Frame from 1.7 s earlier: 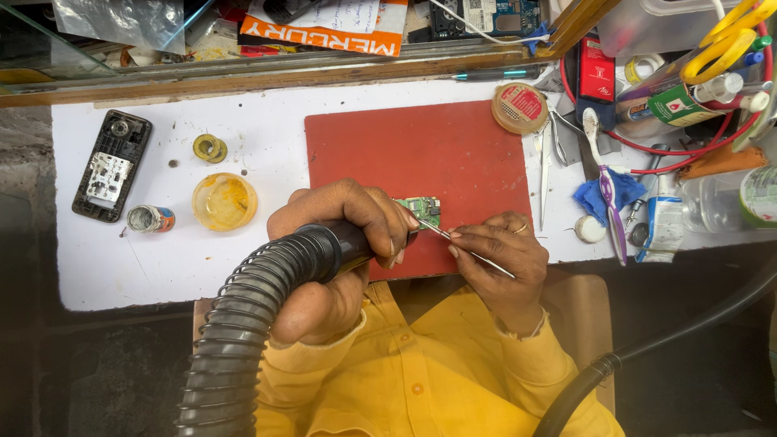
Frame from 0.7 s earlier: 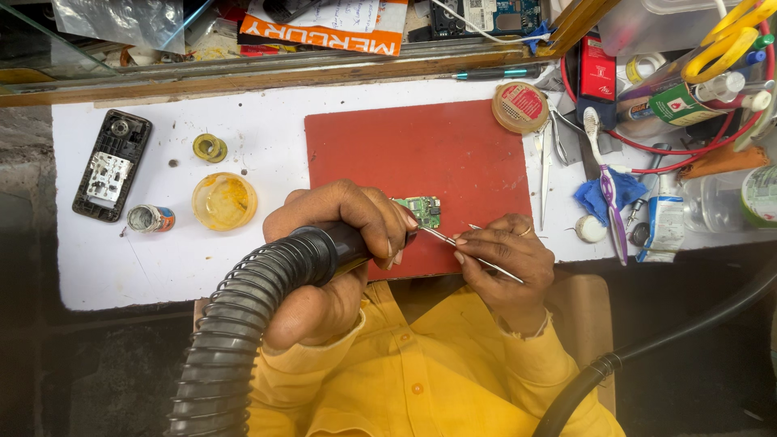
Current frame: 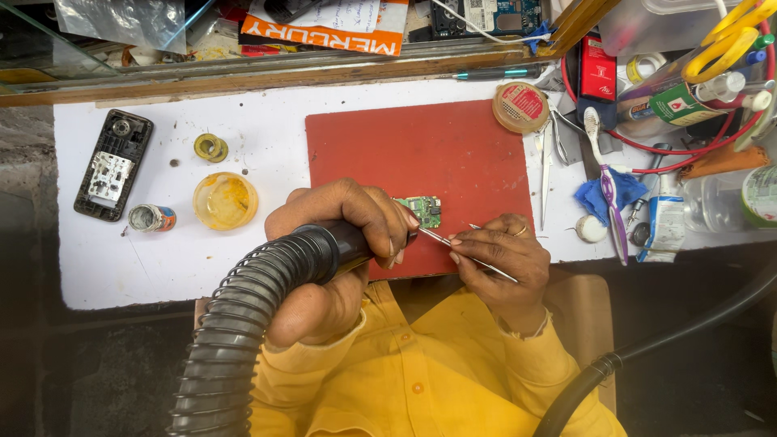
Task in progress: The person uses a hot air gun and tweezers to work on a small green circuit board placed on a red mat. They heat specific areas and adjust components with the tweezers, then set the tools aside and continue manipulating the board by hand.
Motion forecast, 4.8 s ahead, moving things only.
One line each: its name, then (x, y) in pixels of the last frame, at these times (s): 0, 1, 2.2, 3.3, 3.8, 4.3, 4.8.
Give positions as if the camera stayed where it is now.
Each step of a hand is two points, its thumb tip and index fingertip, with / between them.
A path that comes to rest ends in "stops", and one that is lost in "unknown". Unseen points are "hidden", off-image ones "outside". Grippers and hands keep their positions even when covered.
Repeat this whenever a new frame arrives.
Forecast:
left hand: (317, 315)/(377, 261) (301, 336)/(376, 266) (283, 360)/(374, 268) (289, 315)/(383, 235) (283, 311)/(383, 235) (280, 320)/(376, 240) (281, 319)/(376, 243)

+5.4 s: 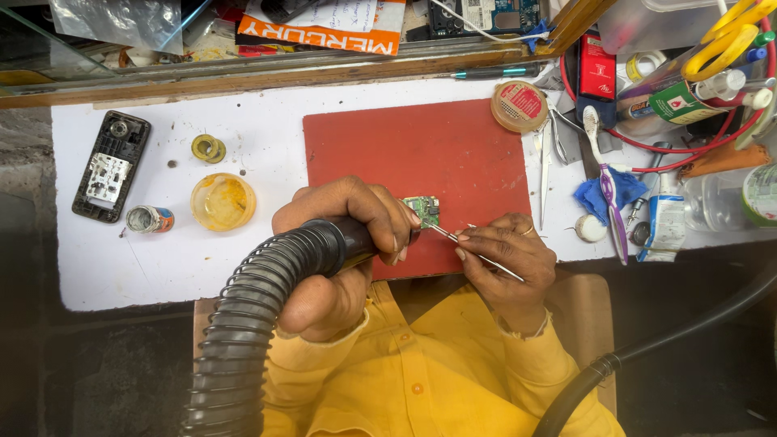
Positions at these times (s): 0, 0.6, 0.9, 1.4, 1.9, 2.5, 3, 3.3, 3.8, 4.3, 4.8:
curved metal tweezers: (476, 252) (475, 251) (471, 255) (467, 253) (467, 253) (468, 253) (468, 253) (467, 253) (467, 253) (486, 255) (501, 294)
right hand: (460, 244)/(464, 237) (460, 244)/(465, 237) (458, 249)/(462, 244) (454, 247)/(457, 242) (453, 246)/(457, 243) (454, 247)/(457, 242) (454, 247)/(457, 242) (454, 246)/(457, 241) (454, 247)/(458, 242) (470, 245)/(477, 240) (485, 286)/(493, 277)

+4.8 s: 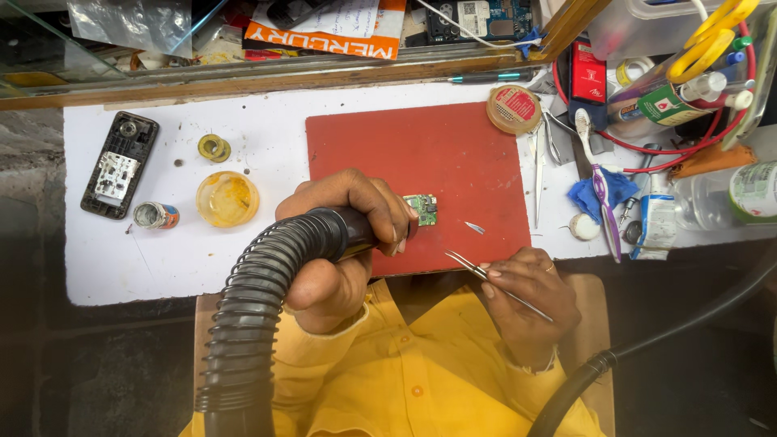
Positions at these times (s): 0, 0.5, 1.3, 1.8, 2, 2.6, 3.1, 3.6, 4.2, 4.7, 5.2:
hot air gun with black ribbed hose: (335, 232) (346, 224) (349, 233) (346, 229) (350, 228) (356, 214) (351, 223) (353, 222) (353, 223) (351, 225) (348, 228)
curved metal tweezers: (499, 286) (507, 291) (470, 254) (460, 252) (462, 252) (503, 279) (487, 268) (459, 256) stops
left hand: (291, 300)/(379, 232) (315, 288)/(390, 225) (317, 304)/(391, 231) (310, 294)/(386, 229) (315, 296)/(395, 226) (333, 273)/(398, 222) (326, 286)/(391, 226) (329, 287)/(395, 225) (323, 284)/(392, 222) (321, 288)/(389, 226) (312, 292)/(385, 227)
right hand: (484, 280)/(491, 270) (492, 285)/(501, 275) (457, 246)/(460, 240) (447, 246)/(450, 238) (449, 245)/(451, 239) (490, 271)/(497, 262) (473, 260)/(478, 253) (447, 246)/(450, 238) (444, 246)/(447, 241) (444, 246)/(447, 241) (451, 249)/(453, 244)

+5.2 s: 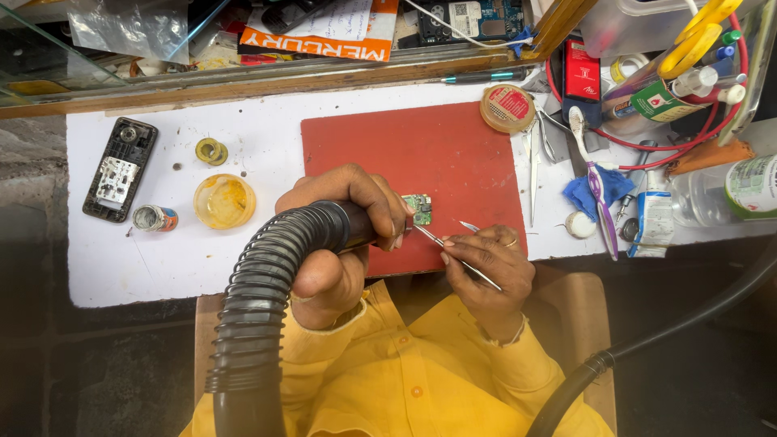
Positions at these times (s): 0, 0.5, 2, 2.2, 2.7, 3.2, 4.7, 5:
curved metal tweezers: (458, 257) (455, 256) (482, 263) (484, 265) (488, 264) (491, 264) (456, 255) (454, 255)
right hand: (448, 250)/(449, 244) (445, 250)/(446, 244) (467, 257)/(474, 247) (468, 258)/(475, 250) (474, 257)/(480, 248) (477, 257)/(483, 250) (444, 246)/(447, 240) (442, 245)/(443, 240)

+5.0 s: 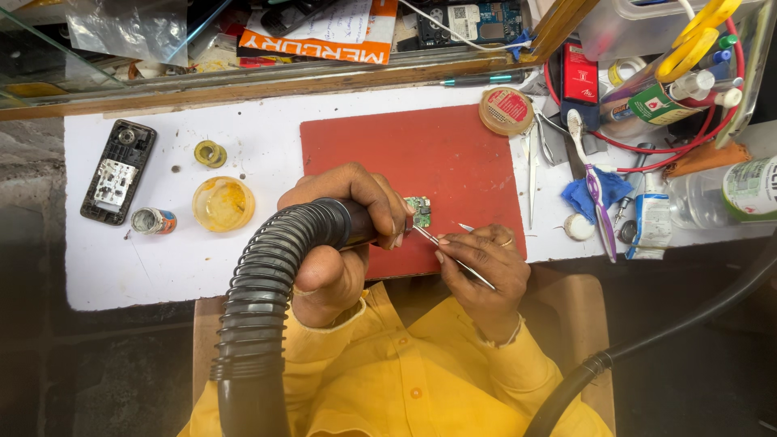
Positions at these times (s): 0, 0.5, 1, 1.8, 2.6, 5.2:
hot air gun with black ribbed hose: (336, 222) (336, 224) (330, 229) outside outside hidden
curved metal tweezers: (454, 257) (454, 256) (470, 261) hidden hidden hidden
left hand: (298, 285)/(378, 228) (292, 285)/(374, 229) (288, 297)/(374, 230) outside outside (370, 245)/(338, 214)
right hand: (442, 247)/(443, 243) (443, 247)/(444, 241) (456, 251)/(461, 245) outside outside unknown

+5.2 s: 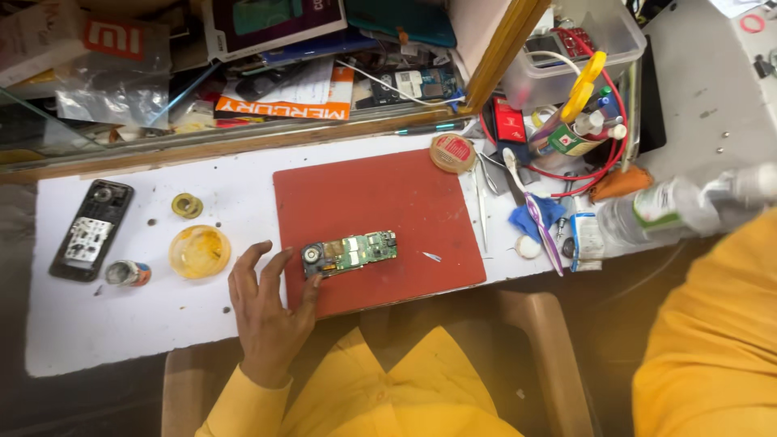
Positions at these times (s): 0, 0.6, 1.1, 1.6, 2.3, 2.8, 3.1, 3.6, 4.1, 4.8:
curved metal tweezers: hidden hidden hidden hidden hidden (527, 284) (475, 271) (452, 260) (445, 265) (441, 266)
green phone circuit board: (350, 252) (350, 252) (350, 252) (350, 252) (359, 265) (357, 268) (356, 266) (356, 259) stops
left hand: (314, 272)/(286, 248) (304, 279)/(273, 253) (299, 278)/(274, 253) (343, 289)/(321, 245) (349, 284)/(338, 249) stops

